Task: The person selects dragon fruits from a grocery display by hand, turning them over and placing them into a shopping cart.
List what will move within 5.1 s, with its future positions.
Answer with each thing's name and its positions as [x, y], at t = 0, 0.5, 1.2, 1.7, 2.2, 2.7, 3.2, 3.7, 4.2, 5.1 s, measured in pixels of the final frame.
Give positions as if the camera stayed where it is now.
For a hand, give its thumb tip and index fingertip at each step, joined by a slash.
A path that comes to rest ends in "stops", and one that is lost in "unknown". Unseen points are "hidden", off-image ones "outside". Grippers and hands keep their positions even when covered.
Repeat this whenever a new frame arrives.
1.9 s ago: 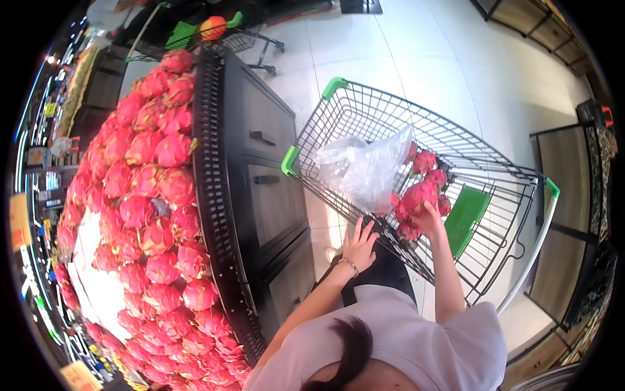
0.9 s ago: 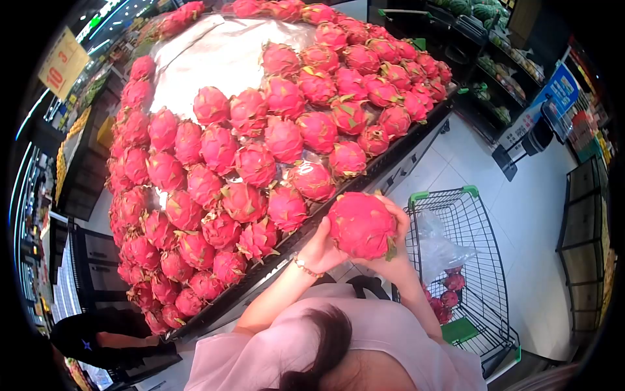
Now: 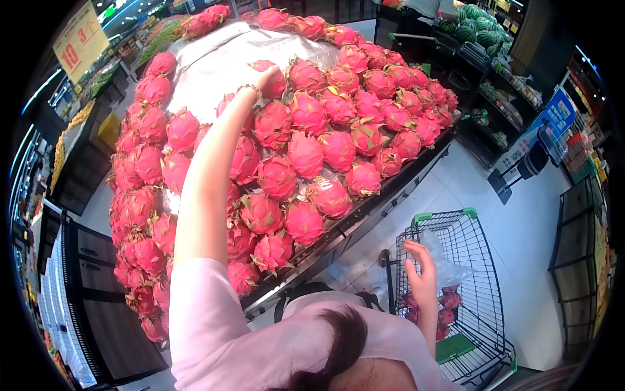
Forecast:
pink dragon fruit with green scales: hidden hidden hidden hidden [424, 292] [424, 292] [424, 292] [424, 293] [426, 291] [463, 254]
left hand: [278, 69]/[246, 66] [280, 76]/[246, 67] [282, 69]/[255, 70] [308, 125]/[305, 96] [450, 268]/[454, 256] [447, 260]/[443, 259] [454, 261]/[453, 262] [453, 260]/[452, 261] [451, 259]/[450, 259] [462, 264]/[473, 228]
right hand: [408, 262]/[407, 247] [406, 260]/[405, 246] [423, 254]/[423, 242] [463, 261]/[465, 254] [455, 310]/[454, 311] [447, 301]/[450, 299] [432, 291]/[438, 287] [430, 291]/[437, 286] [431, 289]/[438, 288] [482, 262]/[466, 240]

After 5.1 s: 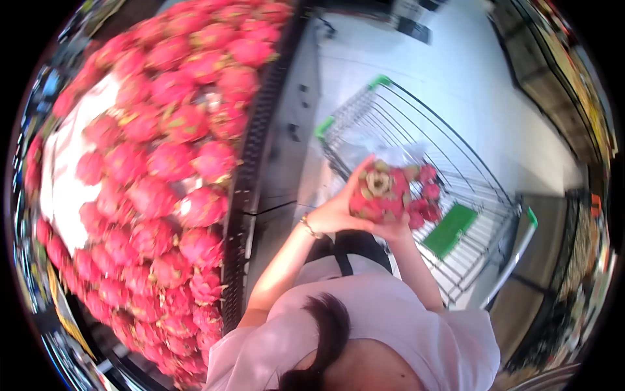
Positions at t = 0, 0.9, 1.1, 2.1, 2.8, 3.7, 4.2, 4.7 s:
pink dragon fruit with green scales: [379, 194] [60, 249] [69, 229] [83, 223] [91, 220] stops
left hand: [373, 229]/[371, 159] [52, 279]/[51, 269] [58, 244]/[57, 247] [76, 245]/[66, 248] [99, 204]/[79, 191] [386, 181]/[391, 171] [397, 167]/[398, 164] [397, 170]/[397, 168]
right hand: [407, 210]/[371, 177] [278, 279]/[269, 265] [281, 275]/[273, 261] [273, 273]/[267, 260] [350, 210]/[344, 202] [450, 192]/[454, 188] [420, 199]/[425, 190] [413, 193]/[418, 184]

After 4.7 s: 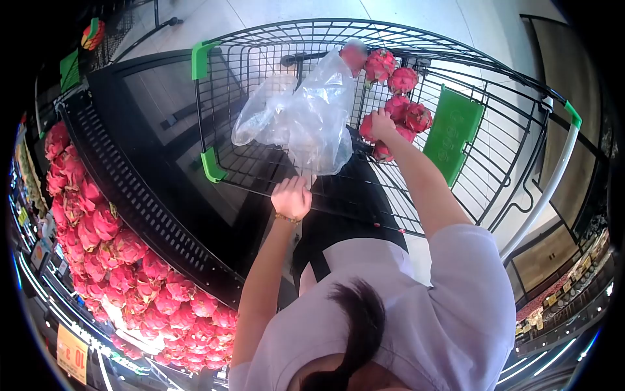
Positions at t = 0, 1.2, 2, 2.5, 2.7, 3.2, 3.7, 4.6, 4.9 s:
dragon fruit with long green tip: [380, 65] [376, 75] [380, 104] [234, 268] [225, 313] [203, 362] [163, 359] [163, 345] hidden
left hand: [305, 189]/[304, 184] [302, 190]/[299, 187] [300, 200]/[298, 199] [222, 368]/[199, 322] outside/[195, 360] outside/[213, 385] [167, 372]/[170, 368] [165, 357]/[159, 360] [169, 384]/outside
right hand: [372, 133]/[374, 113] [368, 87]/[384, 59] [372, 161]/[399, 122] [241, 374]/[216, 356] [240, 382]/[215, 361] [245, 373]/[230, 367] [246, 362]/[235, 358] [239, 355]/[229, 350] [241, 346]/[230, 340]

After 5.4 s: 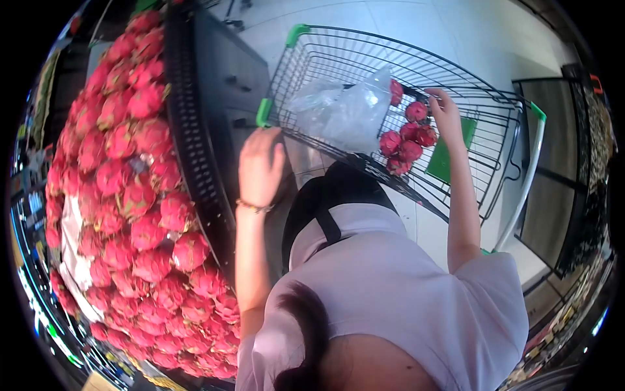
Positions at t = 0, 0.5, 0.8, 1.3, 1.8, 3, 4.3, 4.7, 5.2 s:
deep pink dragon fruit: [425, 136] [425, 136] [426, 131] [425, 133] [415, 121] [249, 292] [127, 361] [132, 364] [132, 364]
left hand: [279, 146]/[277, 131] [358, 138]/[353, 139] [360, 134]/[360, 133] [358, 137]/[359, 137] [356, 141]/[356, 141] [217, 307]/[226, 290] [122, 347]/[119, 361] [129, 347]/[124, 357] [132, 351]/[122, 356]
right hand: [431, 98]/[427, 93] [424, 145]/[425, 144] [429, 130]/[441, 117] [425, 129]/[431, 118] [436, 116]/[427, 112] [217, 283]/[219, 282] [261, 249]/[258, 243] [261, 246]/[260, 239] [262, 238]/[261, 231]

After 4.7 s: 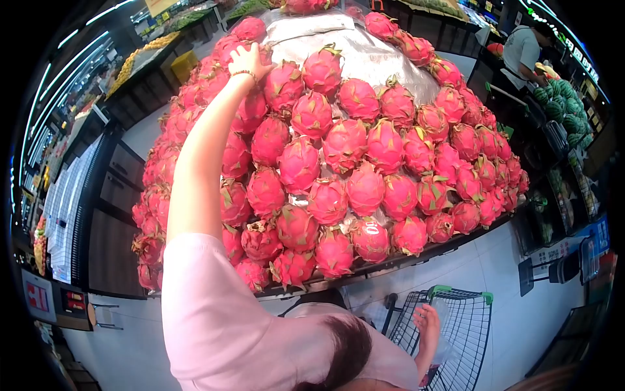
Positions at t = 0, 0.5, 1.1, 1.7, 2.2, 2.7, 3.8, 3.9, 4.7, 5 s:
dragon fruit with brownish tip: [419, 369] [419, 369] [419, 369] [419, 369] [419, 369] [421, 369] [472, 358] [483, 355] [499, 319] [489, 300]
left hand: [273, 67]/[258, 47] [267, 69]/[260, 45] [480, 169]/[486, 171] [453, 344]/[459, 339] [447, 346]/[448, 346] [447, 343]/[450, 344] [446, 343]/[447, 341] [446, 342]/[447, 339] [512, 324]/[527, 302] [492, 307]/[511, 295]
right hand: [430, 310]/[425, 304] [433, 309]/[428, 303] [465, 330]/[462, 326] [435, 378]/[433, 379] [432, 367]/[435, 369] [430, 366]/[429, 371] [480, 361]/[489, 358] [490, 360]/[502, 354] [498, 329]/[524, 311] [481, 314]/[513, 290]

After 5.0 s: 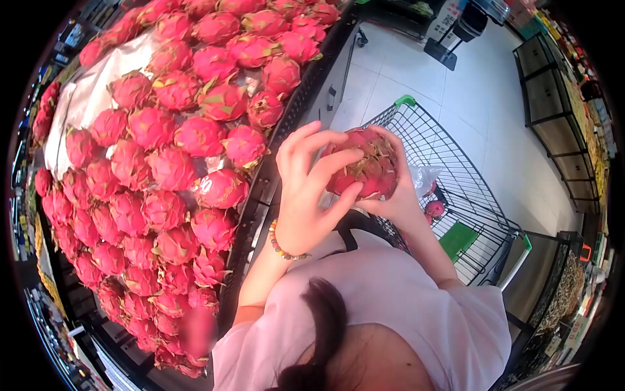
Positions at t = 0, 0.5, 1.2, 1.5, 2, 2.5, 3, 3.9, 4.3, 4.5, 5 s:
dragon fruit with brownish tip: [359, 164] [292, 190] [242, 204] [229, 204] [199, 155] [123, 50] [142, 55] [133, 60] stops
left hand: [353, 187]/[358, 154] [259, 231]/[254, 215] [201, 260]/[192, 261] [174, 233]/[162, 230] [148, 279]/[134, 268] [162, 331]/[154, 328] [158, 327]/[151, 324] [162, 317]/[159, 310] [166, 292]/[164, 285] [193, 276]/[193, 268] [346, 220]/[350, 211]
right hand: [352, 200]/[375, 127] [274, 241]/[281, 165] [223, 261]/[215, 190] [209, 257]/[198, 188] [161, 220]/[152, 148] [92, 85]/[110, 43] [110, 92]/[127, 44] [115, 82]/[113, 54] [307, 64]/[299, 58] [410, 130]/[404, 131] [432, 207]/[435, 206]

